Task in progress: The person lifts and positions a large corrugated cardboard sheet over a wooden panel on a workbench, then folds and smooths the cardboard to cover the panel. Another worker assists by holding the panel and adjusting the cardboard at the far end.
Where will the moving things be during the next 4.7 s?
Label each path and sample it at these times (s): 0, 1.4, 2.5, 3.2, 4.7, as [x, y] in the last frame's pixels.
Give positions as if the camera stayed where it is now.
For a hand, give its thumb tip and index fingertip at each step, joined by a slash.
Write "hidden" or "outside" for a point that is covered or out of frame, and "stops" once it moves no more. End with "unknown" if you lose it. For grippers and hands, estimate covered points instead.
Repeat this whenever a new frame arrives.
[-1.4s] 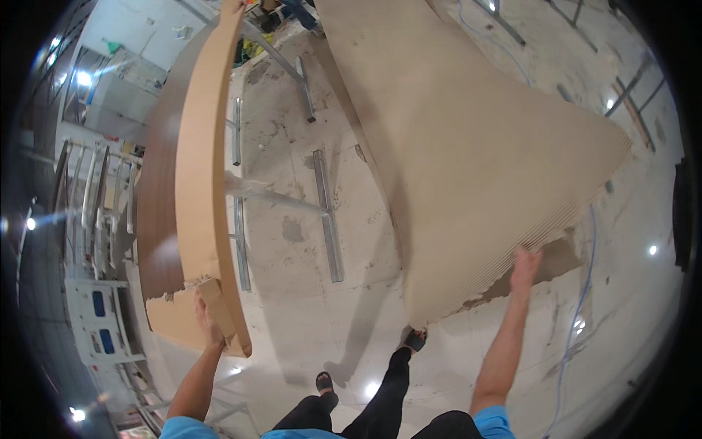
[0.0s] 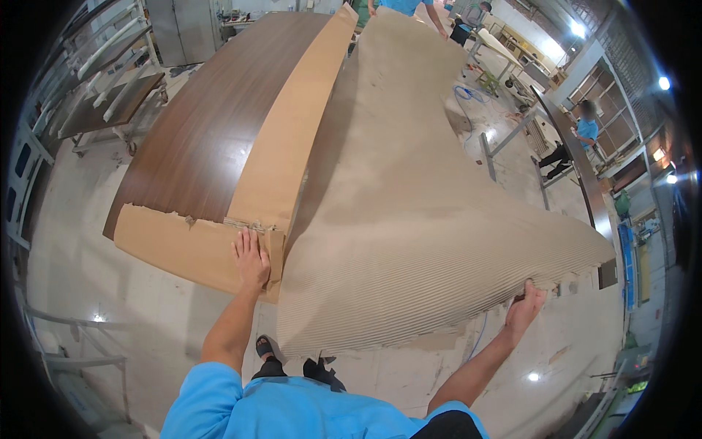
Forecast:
large corrugated cardboard sheet: [400, 187] [406, 159] [414, 33] [80, 79] [154, 159]
left hand: [261, 251]/[252, 232] [265, 250]/[255, 231] [271, 249]/[257, 230] [273, 249]/[268, 226] [136, 238]/[141, 239]
right hand: [529, 282]/[535, 274] [487, 241]/[485, 233] unknown

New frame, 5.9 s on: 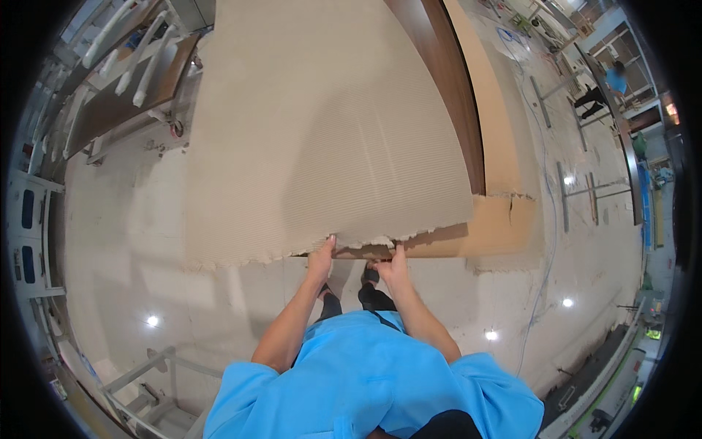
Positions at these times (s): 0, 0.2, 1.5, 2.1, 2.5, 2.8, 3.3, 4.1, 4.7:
large corrugated cardboard sheet: [318, 121] [319, 110] [284, 103] [219, 159] [184, 196] [200, 210] [215, 193] [220, 186] [211, 184]
left hand: [331, 240]/[333, 239] [330, 241]/[332, 239] [231, 246]/[239, 239] [175, 279]/[182, 278] [154, 282]/[160, 282] [171, 289]/[176, 288] [188, 296]/[191, 294] [187, 300]/[193, 299] [185, 303]/[189, 301]
right hand: [399, 245]/[384, 243] [383, 240]/[374, 239] [386, 238]/[377, 231] [406, 227]/[388, 223] [416, 226]/[398, 227] stops

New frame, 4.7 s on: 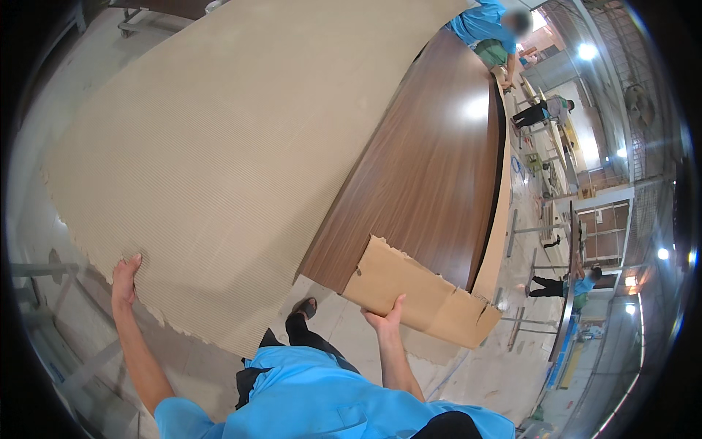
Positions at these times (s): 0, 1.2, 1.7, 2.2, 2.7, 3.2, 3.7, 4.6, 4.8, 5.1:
large corrugated cardboard sheet: [247, 143] [237, 146] [242, 140] [242, 136] [240, 137] [241, 151] [231, 161] [215, 159] [214, 164] [207, 166]
dark wooden panel with cardboard-wrapped edges: [428, 165] [428, 165] [428, 165] [428, 165] [428, 165] [428, 167] [444, 165] [418, 138] [421, 143] [420, 147]
left hand: [138, 253]/[139, 250] [139, 254]/[141, 254] [139, 253]/[141, 251] [140, 255]/[142, 256] [141, 252]/[144, 250] [142, 248]/[144, 247] [147, 250]/[153, 248] [163, 267]/[169, 267] [164, 271]/[173, 272] [170, 277]/[170, 277]
right hand: [406, 294]/[385, 288] [404, 293]/[384, 288] [405, 293]/[384, 288] [403, 293]/[383, 286] [404, 294]/[384, 288] [405, 295]/[385, 291] [423, 304]/[400, 302] [391, 280]/[367, 274] stops

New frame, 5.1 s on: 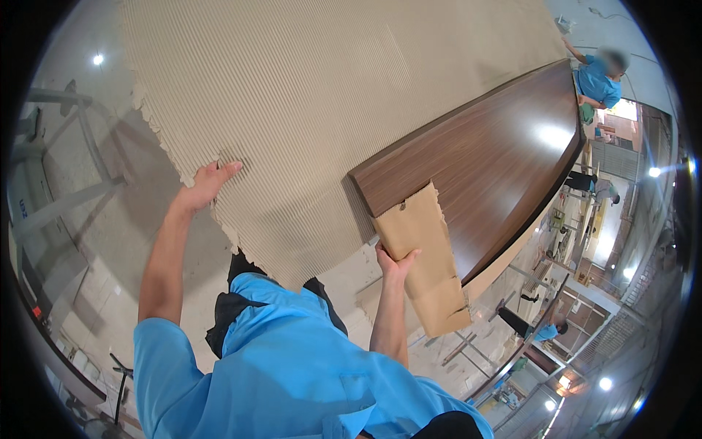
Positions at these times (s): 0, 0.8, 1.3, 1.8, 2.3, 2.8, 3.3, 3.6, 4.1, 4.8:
large corrugated cardboard sheet: [324, 77] [345, 66] [347, 57] [358, 58] [367, 56] [363, 54] [375, 52] [374, 50] [376, 50] [386, 47]
left hand: [236, 164]/[227, 162] [253, 164]/[243, 161] [251, 172]/[241, 167] [249, 172]/[239, 169] [250, 170]/[246, 164] [251, 169]/[241, 165] [252, 168]/[250, 162] [249, 167]/[247, 161] [250, 167]/[241, 158] [250, 164]/[236, 156]

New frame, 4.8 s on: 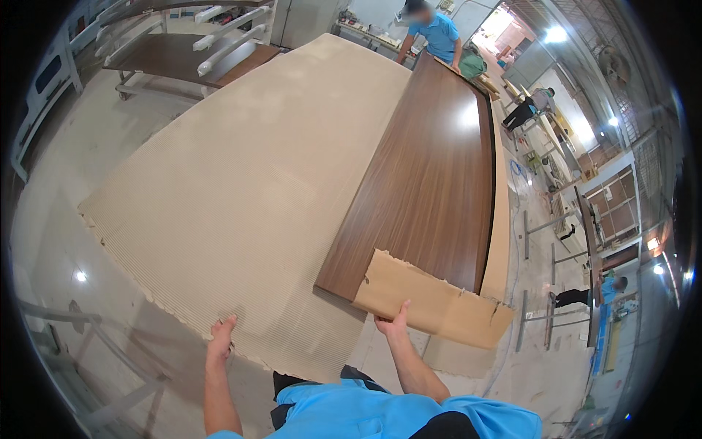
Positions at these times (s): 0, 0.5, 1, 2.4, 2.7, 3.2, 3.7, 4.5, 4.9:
large corrugated cardboard sheet: [269, 176] [268, 173] [271, 173] [254, 218] [263, 190] [264, 191] [275, 188] stops
right hand: [411, 300]/[392, 298] [410, 301]/[391, 299] [409, 301]/[393, 296] [335, 265]/[334, 266] [334, 272]/[334, 272] [328, 289]/[330, 292] [413, 311]/[396, 307] [418, 308]/[401, 300] [417, 308]/[401, 300]

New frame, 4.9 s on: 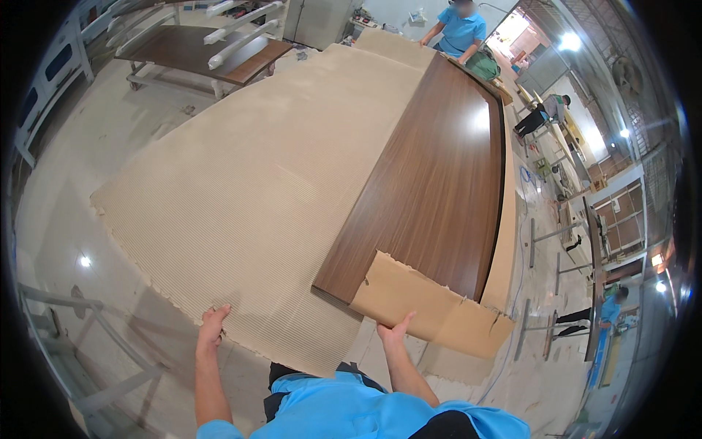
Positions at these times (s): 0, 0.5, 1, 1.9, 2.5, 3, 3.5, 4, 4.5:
large corrugated cardboard sheet: [274, 181] [273, 181] [271, 180] [238, 200] [234, 194] [254, 214] [250, 238] [245, 226] [259, 224]
dark wooden panel with cardboard-wrapped edges: [430, 181] [430, 179] [431, 182] [427, 195] [428, 195] [429, 202] [423, 209] stops
left hand: [228, 306]/[225, 304] [228, 307]/[227, 305] [233, 320]/[232, 316] [242, 329]/[240, 328] [248, 320]/[243, 318] [240, 315]/[231, 320] [241, 316]/[238, 323] [244, 310]/[232, 317] [242, 306]/[235, 310]
right hand: [415, 312]/[399, 302] [416, 313]/[399, 302] [417, 312]/[399, 302] [418, 312]/[400, 305] [402, 313]/[385, 309] [410, 313]/[400, 305] [425, 312]/[415, 308] stops

